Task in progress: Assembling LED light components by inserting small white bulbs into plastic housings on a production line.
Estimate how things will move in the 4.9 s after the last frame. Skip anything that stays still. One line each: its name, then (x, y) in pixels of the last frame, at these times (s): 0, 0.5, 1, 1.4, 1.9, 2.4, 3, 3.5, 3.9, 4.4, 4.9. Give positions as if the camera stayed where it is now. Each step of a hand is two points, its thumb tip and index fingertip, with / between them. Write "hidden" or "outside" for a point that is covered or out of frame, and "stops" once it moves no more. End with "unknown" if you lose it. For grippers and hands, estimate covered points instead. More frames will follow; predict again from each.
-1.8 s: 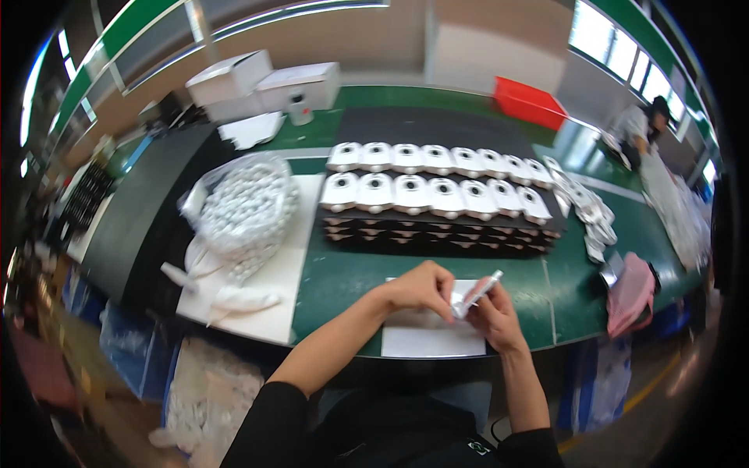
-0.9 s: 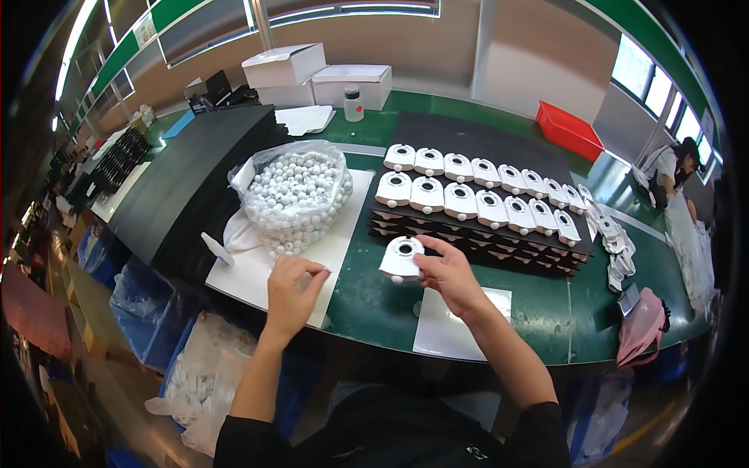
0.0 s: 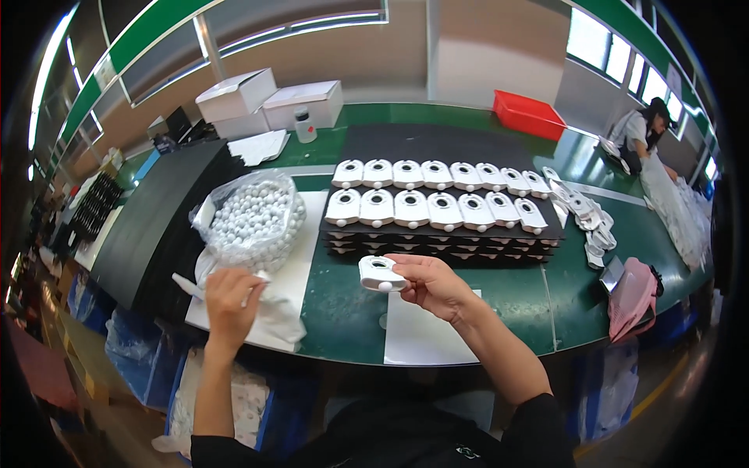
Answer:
white plastic housing: (380, 274) (544, 204) (537, 216) hidden hidden hidden (529, 168) stops
white plastic housing: (348, 173) (348, 173) (348, 173) (348, 173) hidden hidden (358, 137) stops
white plastic housing: (377, 173) (377, 173) (377, 173) (377, 173) hidden hidden (384, 135) stops
white plastic housing: (407, 174) (407, 174) (407, 174) (407, 174) hidden hidden (408, 137) (409, 134) stops
white plastic housing: (437, 174) (437, 174) (437, 174) (437, 174) hidden hidden (430, 145) (432, 140) (433, 138) stops
white plastic housing: (465, 175) (465, 175) (465, 175) (465, 175) (462, 163) (459, 152) (454, 149) (457, 134) (460, 134) (457, 135) (464, 136)
white plastic housing: (490, 177) (490, 177) (490, 177) (490, 177) (484, 159) (478, 146) (474, 139) stops
white plastic housing: (515, 181) (515, 181) (515, 181) (515, 181) (507, 162) (500, 147) stops
white plastic housing: (536, 184) (536, 184) (536, 184) (536, 184) (528, 167) (522, 153) stops
white plastic housing: (377, 207) (377, 207) (377, 207) (376, 205) hidden hidden hidden (385, 155) stops
white plastic housing: (411, 208) (411, 208) (411, 208) (412, 206) hidden hidden (419, 150) stops
white plastic housing: (445, 211) (445, 211) (445, 211) (445, 211) hidden hidden (438, 176) stops
white plastic housing: (475, 212) (475, 212) (475, 212) (475, 212) (471, 194) (467, 180) stops
white plastic housing: (503, 211) (503, 211) (503, 211) (499, 209) (492, 186) (486, 168) hidden hidden hidden hidden hidden
white plastic housing: (530, 215) (530, 215) (530, 215) (522, 210) (514, 188) (506, 170) (509, 163) stops
white cloth: (275, 314) (279, 302) (280, 293) (281, 282) stops
left hand: (264, 289)/(260, 286) (271, 305)/(272, 295) (299, 252)/(300, 236) (392, 225)/(386, 168) unknown
right hand: (397, 269)/(383, 260) (559, 209)/(559, 196) (549, 207)/(555, 196) (503, 230)/(507, 177) unknown

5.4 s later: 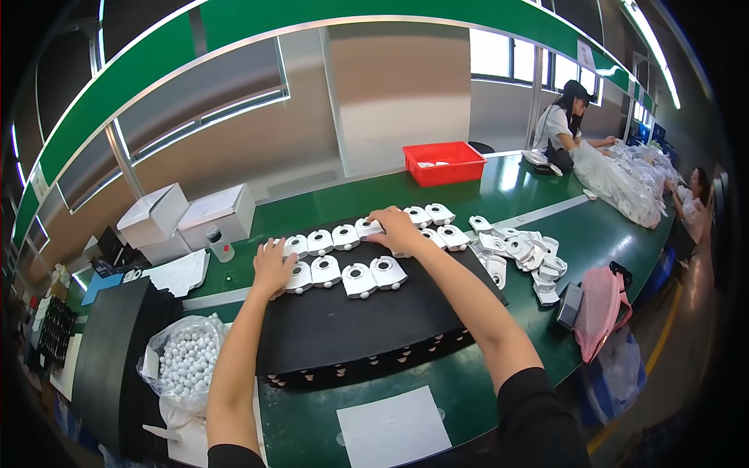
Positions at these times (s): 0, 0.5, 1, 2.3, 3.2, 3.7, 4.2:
white plastic housing: (358, 280) (357, 270) hidden (352, 259) (355, 257) (348, 259) (348, 259)
white plastic housing: (387, 273) (391, 267) (388, 260) (384, 262) (381, 252) stops
left hand: (297, 258)/(287, 242) (399, 283)/(384, 260) (390, 260)/(377, 240) (300, 244)/(282, 237) (355, 275)/(352, 255) (323, 283)/(321, 260) (322, 280)/(318, 259)
right hand: (376, 238)/(375, 222) (415, 225)/(421, 211) (421, 221)/(425, 214) (428, 219)/(433, 212) (384, 272)/(381, 252) (430, 240)/(442, 226) (430, 242)/(436, 230)

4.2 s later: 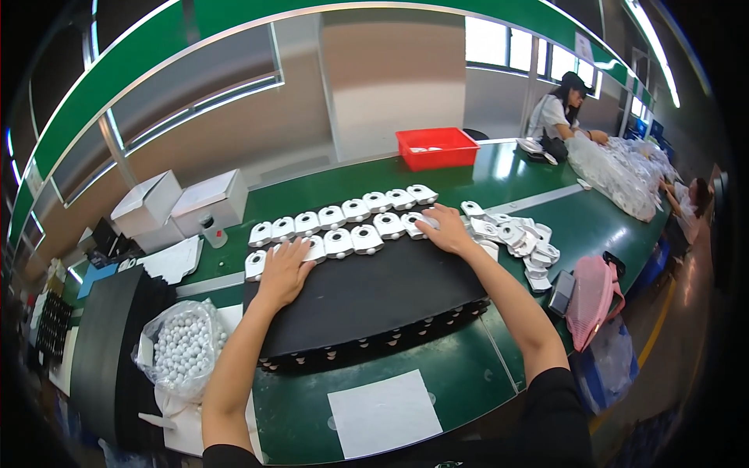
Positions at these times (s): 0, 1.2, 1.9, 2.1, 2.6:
left hand: (311, 264)/(307, 243) (373, 246)/(361, 230) (295, 288)/(280, 250) (212, 304)/(197, 274) (375, 257)/(378, 237)
right hand: (419, 226)/(426, 214) (454, 227)/(454, 202) (510, 258)/(520, 250) (475, 234)/(475, 217) (373, 215)/(377, 208)

